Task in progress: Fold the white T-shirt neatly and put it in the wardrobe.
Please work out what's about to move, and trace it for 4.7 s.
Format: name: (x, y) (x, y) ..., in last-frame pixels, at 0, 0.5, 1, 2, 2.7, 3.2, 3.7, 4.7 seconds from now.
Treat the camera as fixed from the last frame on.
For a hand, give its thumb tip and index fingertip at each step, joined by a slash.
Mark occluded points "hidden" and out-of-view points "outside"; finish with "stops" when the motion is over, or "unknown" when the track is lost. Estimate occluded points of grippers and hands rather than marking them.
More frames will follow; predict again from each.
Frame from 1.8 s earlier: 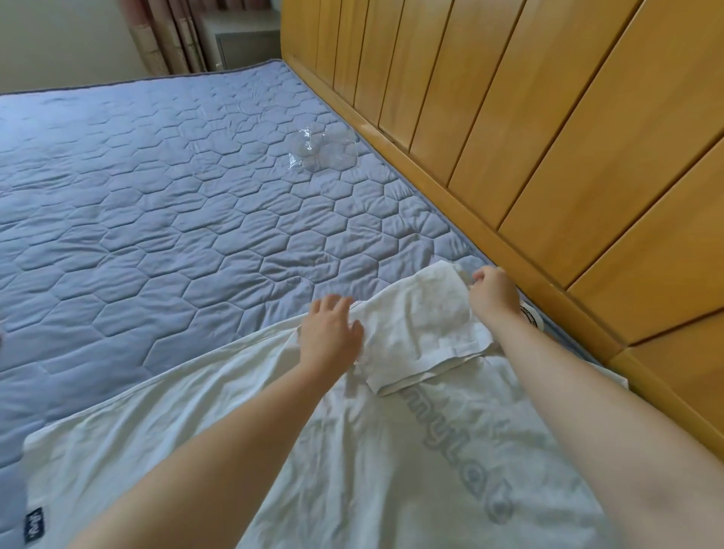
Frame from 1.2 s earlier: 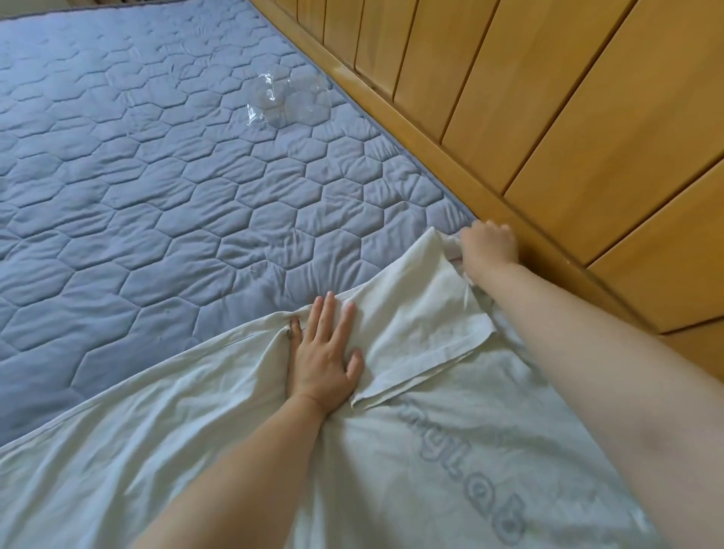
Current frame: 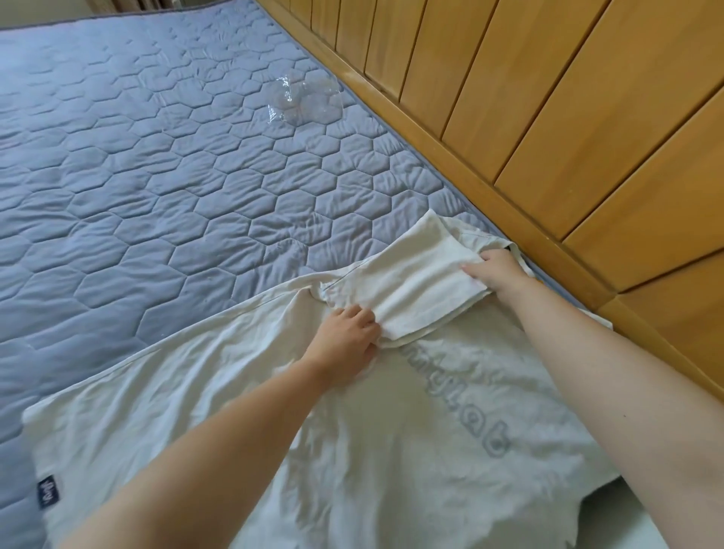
white T-shirt: (334, 436) (340, 431) (331, 421) (316, 418) (355, 413) (309, 423) (334, 457) (360, 458)
left hand: (376, 346)/(376, 335) (254, 312)/(263, 312) (229, 318)/(235, 318) (308, 336)/(299, 300) (360, 336)/(364, 331) (457, 448)/(443, 395) (531, 520)/(510, 450) (533, 500)/(521, 436)
right hand: (463, 266)/(468, 271) (354, 297)/(346, 286) (341, 293)/(339, 282) (337, 302)/(335, 282) (426, 347)/(430, 316) (486, 435)/(494, 394) (582, 433)/(645, 431) (627, 446)/(633, 418)

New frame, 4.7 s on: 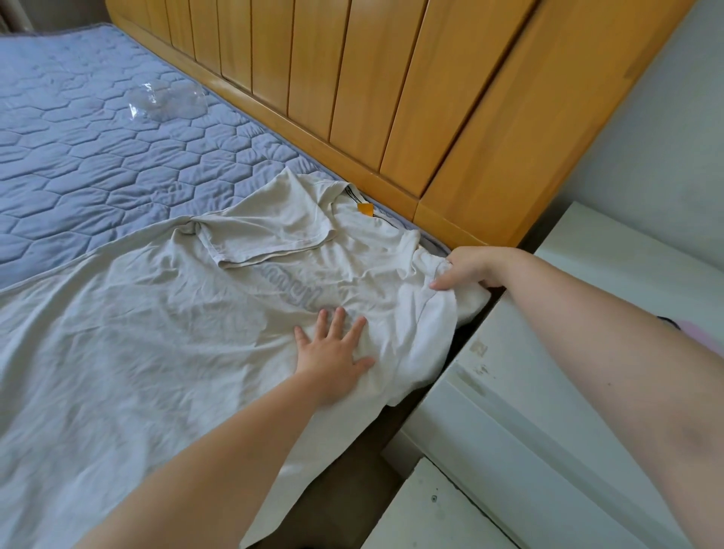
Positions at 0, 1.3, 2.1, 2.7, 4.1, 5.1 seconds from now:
white T-shirt: (221, 351) (220, 357) (206, 366) (193, 374) (206, 352) (208, 357)
left hand: (373, 352)/(362, 311) (387, 294)/(386, 300) (415, 260)/(425, 269) (386, 271)/(403, 256) (397, 379)/(397, 338) (359, 350)/(363, 319)
right hand: (423, 286)/(437, 277) (448, 257)/(440, 262) (482, 240)/(464, 225) (459, 209)/(458, 240) (401, 256)/(431, 265) (396, 281)/(376, 256)

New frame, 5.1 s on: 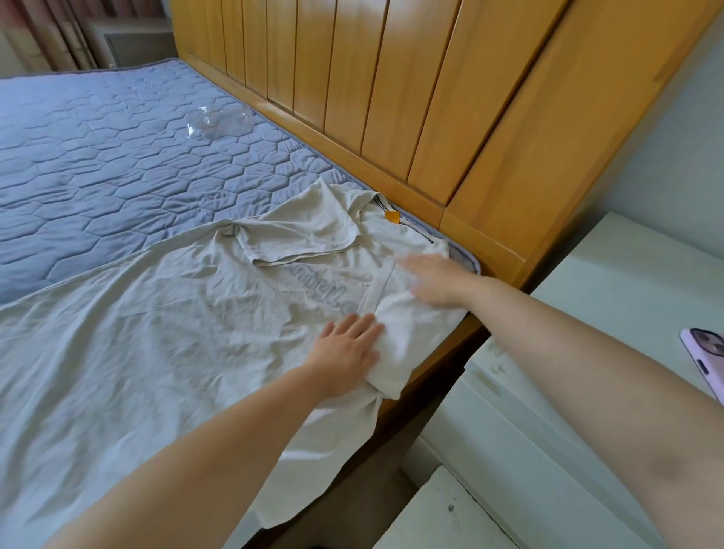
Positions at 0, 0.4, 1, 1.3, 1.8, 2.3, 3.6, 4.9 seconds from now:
white T-shirt: (238, 345) (235, 346) (225, 335) (218, 375) (186, 393) (188, 389) (207, 353) (215, 367)
left hand: (377, 348)/(383, 319) (342, 346)/(340, 311) (305, 316)/(312, 309) (196, 333)/(207, 330) (237, 351)/(228, 350) (254, 399)/(244, 404) (185, 265)/(183, 271) (251, 296)/(246, 268)
right hand: (417, 284)/(399, 260) (437, 268)/(457, 255) (393, 253)/(389, 250) (282, 370)/(263, 349) (288, 373)/(274, 371) (302, 448)/(317, 431) (297, 266)/(303, 273) (280, 301)/(301, 272)

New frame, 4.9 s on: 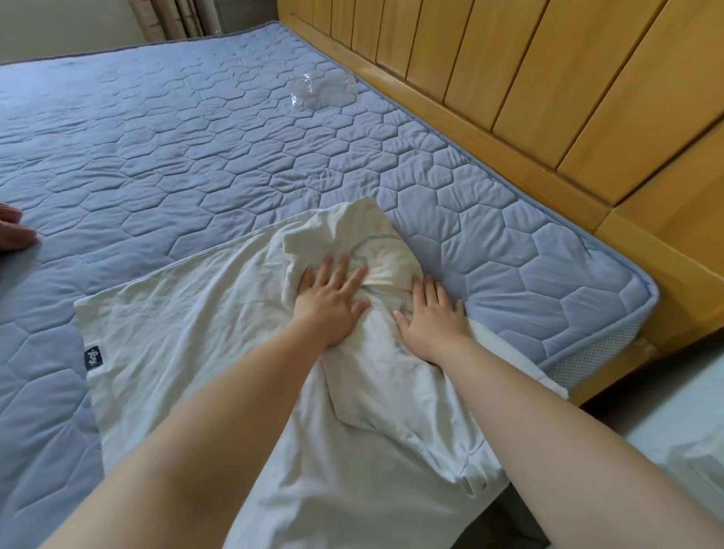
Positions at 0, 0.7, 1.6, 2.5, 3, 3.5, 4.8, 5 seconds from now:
white T-shirt: (322, 368) (309, 397) (305, 397) (240, 459) (266, 432) (241, 414) (210, 311) (215, 325)
left hand: (365, 296)/(360, 263) (420, 417)/(408, 366) (385, 409)/(395, 388) (214, 514)/(221, 483) (151, 401)/(157, 424) (72, 346)/(93, 349) (187, 307)/(175, 277) (189, 323)/(183, 293)
right hand: (396, 306)/(419, 274) (446, 386)/(453, 342) (470, 393)/(484, 370) (285, 462)/(262, 459) (268, 311)/(303, 312) (147, 283)/(164, 265) (217, 294)/(239, 268) (233, 305)/(239, 275)

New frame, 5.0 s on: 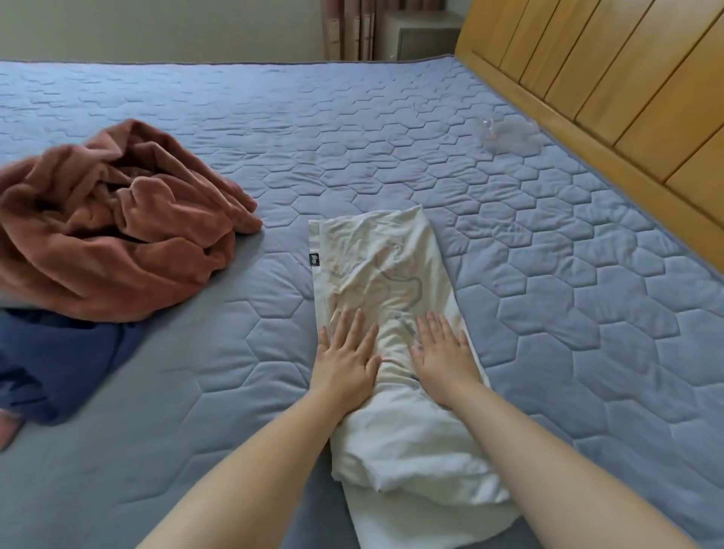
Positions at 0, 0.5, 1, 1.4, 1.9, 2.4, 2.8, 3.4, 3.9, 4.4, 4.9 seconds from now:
white T-shirt: (396, 357) (401, 374) (412, 422) (414, 408) (415, 410) (415, 403) (414, 406) (432, 505) (420, 402) (406, 372) (407, 383)
left hand: (378, 350)/(374, 318) (403, 464)/(391, 408) (401, 501)/(387, 507) outside/(419, 475) outside/(404, 546) (402, 543)/outside (410, 548)/(416, 487) outside (406, 417)/(411, 365) (405, 420)/(401, 378) (364, 472)/(399, 422)
right hand: (415, 343)/(422, 313) (428, 422)/(429, 384) (513, 492)/(497, 495) (465, 548)/(456, 467) (492, 534)/(481, 522) (528, 518)/(518, 510) (515, 539)/(487, 469) outside (474, 394)/(470, 348) (429, 417)/(428, 375) (479, 468)/(468, 461)

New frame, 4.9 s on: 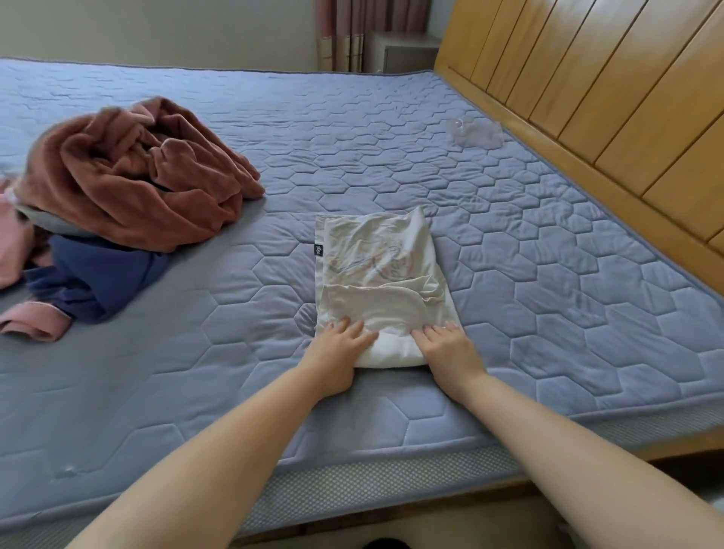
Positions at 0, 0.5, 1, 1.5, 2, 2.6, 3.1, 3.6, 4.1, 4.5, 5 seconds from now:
white T-shirt: (382, 294) (403, 348) (391, 307) (382, 315) (384, 316) (379, 318) (378, 316) (389, 309) (531, 41) hidden hidden
left hand: (347, 360)/(376, 327) (352, 342)/(364, 333) (330, 257)/(318, 236) (370, 288)/(370, 263) (373, 272)/(356, 275) (366, 267)/(357, 280) (366, 270)/(355, 280) (375, 286)/(378, 274) (520, 10)/(514, 19) unknown
right hand: (437, 353)/(430, 356) (466, 355)/(470, 356) (434, 254)/(448, 234) (394, 284)/(397, 264) (398, 280)/(405, 285) (396, 274)/(403, 282) (397, 274)/(404, 278) (417, 284)/(417, 276) (564, 29)/(555, 14) unknown

